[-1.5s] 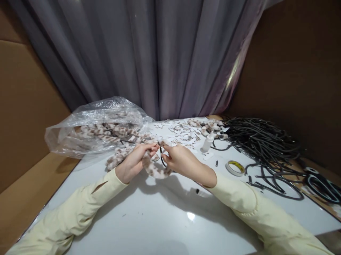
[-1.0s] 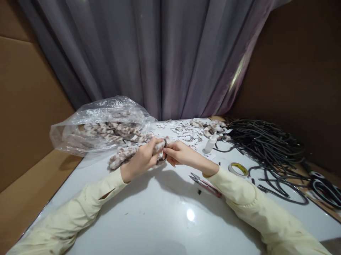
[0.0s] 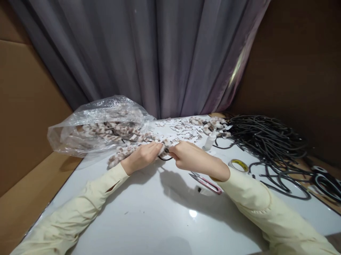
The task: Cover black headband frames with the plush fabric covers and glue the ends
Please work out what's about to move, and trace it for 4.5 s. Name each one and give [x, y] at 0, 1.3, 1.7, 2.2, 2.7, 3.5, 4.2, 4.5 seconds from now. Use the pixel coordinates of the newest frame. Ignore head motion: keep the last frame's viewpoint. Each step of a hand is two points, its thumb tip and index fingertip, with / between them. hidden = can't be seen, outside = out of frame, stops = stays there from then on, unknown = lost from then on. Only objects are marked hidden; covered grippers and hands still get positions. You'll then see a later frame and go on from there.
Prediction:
spotted plush headband: [163, 150] [162, 162] [155, 165] [155, 155] [156, 155] [160, 158] [167, 166] [168, 165]
short black cord: [165, 158] [168, 146] [163, 155] [162, 144] [166, 146] [165, 156] [176, 155] [175, 150]
left hand: [158, 151]/[166, 146] [167, 147]/[167, 146] [160, 141]/[161, 147] [160, 141]/[158, 137] [165, 146]/[163, 147] [160, 151]/[165, 150] [169, 158]/[170, 158] [167, 158]/[173, 149]
right hand: [180, 158]/[178, 162] [181, 148]/[165, 142] [169, 153]/[167, 159] [162, 149]/[162, 157] [164, 154]/[163, 157] [175, 155]/[177, 162] [187, 150]/[181, 157] [180, 145]/[174, 152]

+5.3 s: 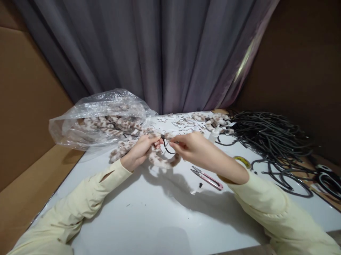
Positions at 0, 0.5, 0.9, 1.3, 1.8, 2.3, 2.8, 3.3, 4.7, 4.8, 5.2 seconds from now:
spotted plush headband: [161, 159] [159, 155] [158, 150] [160, 157] [163, 158] [162, 169] [166, 166] [164, 169] [168, 180] [169, 181] [172, 182]
short black cord: [166, 148] [162, 152] [165, 148] [169, 160] [170, 150] [171, 151] [179, 156] [165, 162] [162, 174] stops
left hand: [164, 137]/[162, 143] [164, 136]/[160, 143] [163, 136]/[162, 136] [155, 147]/[167, 144] [161, 147]/[165, 150] [161, 150]/[167, 152] [168, 149]/[169, 150] [161, 163]/[158, 172] [161, 185]/[162, 187] [162, 188]/[162, 188] [162, 190]/[160, 189]
right hand: [173, 144]/[177, 152] [161, 143]/[163, 154] [166, 144]/[169, 156] [165, 153]/[176, 161] [182, 149]/[174, 152] [176, 146]/[177, 151] [173, 152]/[176, 158] [176, 162]/[171, 168] [164, 177]/[170, 180] [163, 179]/[171, 180] [161, 180]/[169, 181]

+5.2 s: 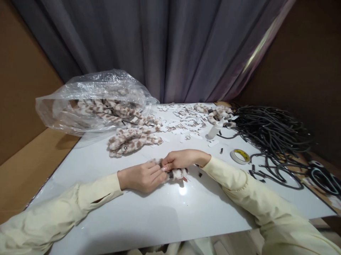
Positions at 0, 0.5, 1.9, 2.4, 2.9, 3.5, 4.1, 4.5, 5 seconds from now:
spotted plush headband: [175, 172] [177, 167] [165, 157] [176, 169] [177, 185] [177, 185] [176, 178] [174, 174] [174, 172]
short black cord: [162, 165] [165, 161] [164, 154] [167, 160] [172, 173] [171, 172] [169, 163] [168, 161] [168, 160]
left hand: [164, 179]/[161, 178] [163, 173]/[167, 171] [160, 154]/[158, 160] [162, 163]/[162, 167] [165, 177]/[162, 177] [162, 173]/[162, 174] [162, 165]/[163, 167] stops
right hand: [163, 170]/[171, 171] [168, 165]/[167, 166] [172, 161]/[172, 165] [171, 157]/[170, 161] [174, 166]/[171, 176] [170, 176]/[167, 174] [171, 162]/[172, 165] [171, 161]/[172, 163] [171, 161]/[172, 158]

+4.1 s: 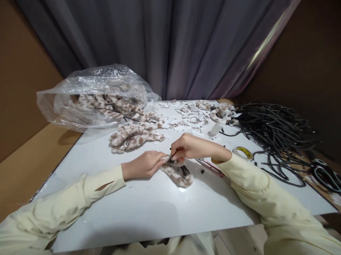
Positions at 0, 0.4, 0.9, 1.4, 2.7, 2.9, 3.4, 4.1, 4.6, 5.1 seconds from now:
spotted plush headband: [178, 174] [177, 170] [177, 168] [176, 167] [164, 161] [167, 159] [160, 154] [159, 153] [164, 152] [161, 151]
short black cord: [172, 159] [171, 157] [171, 156] [172, 157] [169, 151] [177, 157] [173, 155] [172, 163] [174, 160] [170, 155]
left hand: [164, 161]/[165, 163] [164, 161]/[165, 162] [163, 160]/[165, 161] [164, 163]/[166, 164] [168, 153]/[169, 161] [170, 160]/[170, 167] [164, 164]/[170, 164] [166, 171]/[167, 168] [169, 163]/[168, 165] [167, 161]/[165, 166]
right hand: [174, 158]/[175, 161] [174, 157]/[175, 159] [173, 157]/[174, 155] [170, 155]/[170, 154] [179, 153]/[172, 156] [183, 161]/[173, 162] [176, 159]/[179, 148] [171, 171]/[170, 161] [175, 163]/[170, 164] [173, 163]/[173, 165]

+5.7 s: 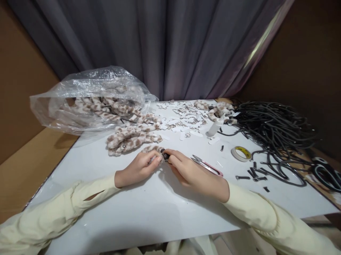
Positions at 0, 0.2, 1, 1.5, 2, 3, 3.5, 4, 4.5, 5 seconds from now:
spotted plush headband: [157, 153] [157, 153] [156, 156] [156, 152] [157, 149] [159, 148] [160, 152] [159, 153] [161, 153] [165, 154]
short black cord: [165, 156] [165, 157] [164, 155] [166, 156] [167, 158] [165, 155] [166, 161] [168, 156] [173, 149] [181, 143]
left hand: [161, 158]/[158, 164] [161, 159]/[158, 167] [164, 163]/[160, 173] [164, 163]/[159, 169] [164, 164]/[158, 169] [164, 166]/[160, 168] [162, 164]/[159, 167] [161, 165]/[158, 168] stops
right hand: [174, 167]/[164, 166] [173, 168]/[164, 160] [169, 164]/[167, 162] [167, 165]/[168, 160] [169, 165]/[167, 163] [172, 164]/[168, 162] [169, 167]/[170, 164] [170, 165]/[170, 161] [182, 157]/[178, 154] [192, 140]/[189, 136]

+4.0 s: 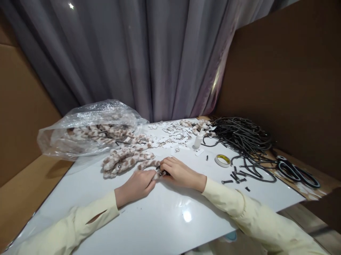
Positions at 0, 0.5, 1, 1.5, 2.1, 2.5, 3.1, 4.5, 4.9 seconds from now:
spotted plush headband: [152, 167] [153, 168] [158, 168] stops
short black cord: [161, 171] [164, 164] [171, 157] [187, 143] [193, 160] stops
small white glue bottle: [197, 142] [197, 142] [197, 142] [197, 139] [197, 136] [199, 133] [197, 138] stops
right hand: [162, 177]/[162, 173] [171, 168]/[168, 166] [179, 153]/[176, 150] [194, 140]/[192, 136] [193, 133]/[196, 133] [195, 136]/[196, 136] [204, 141]/[208, 142] [258, 163]/[251, 159] [273, 181]/[265, 178]

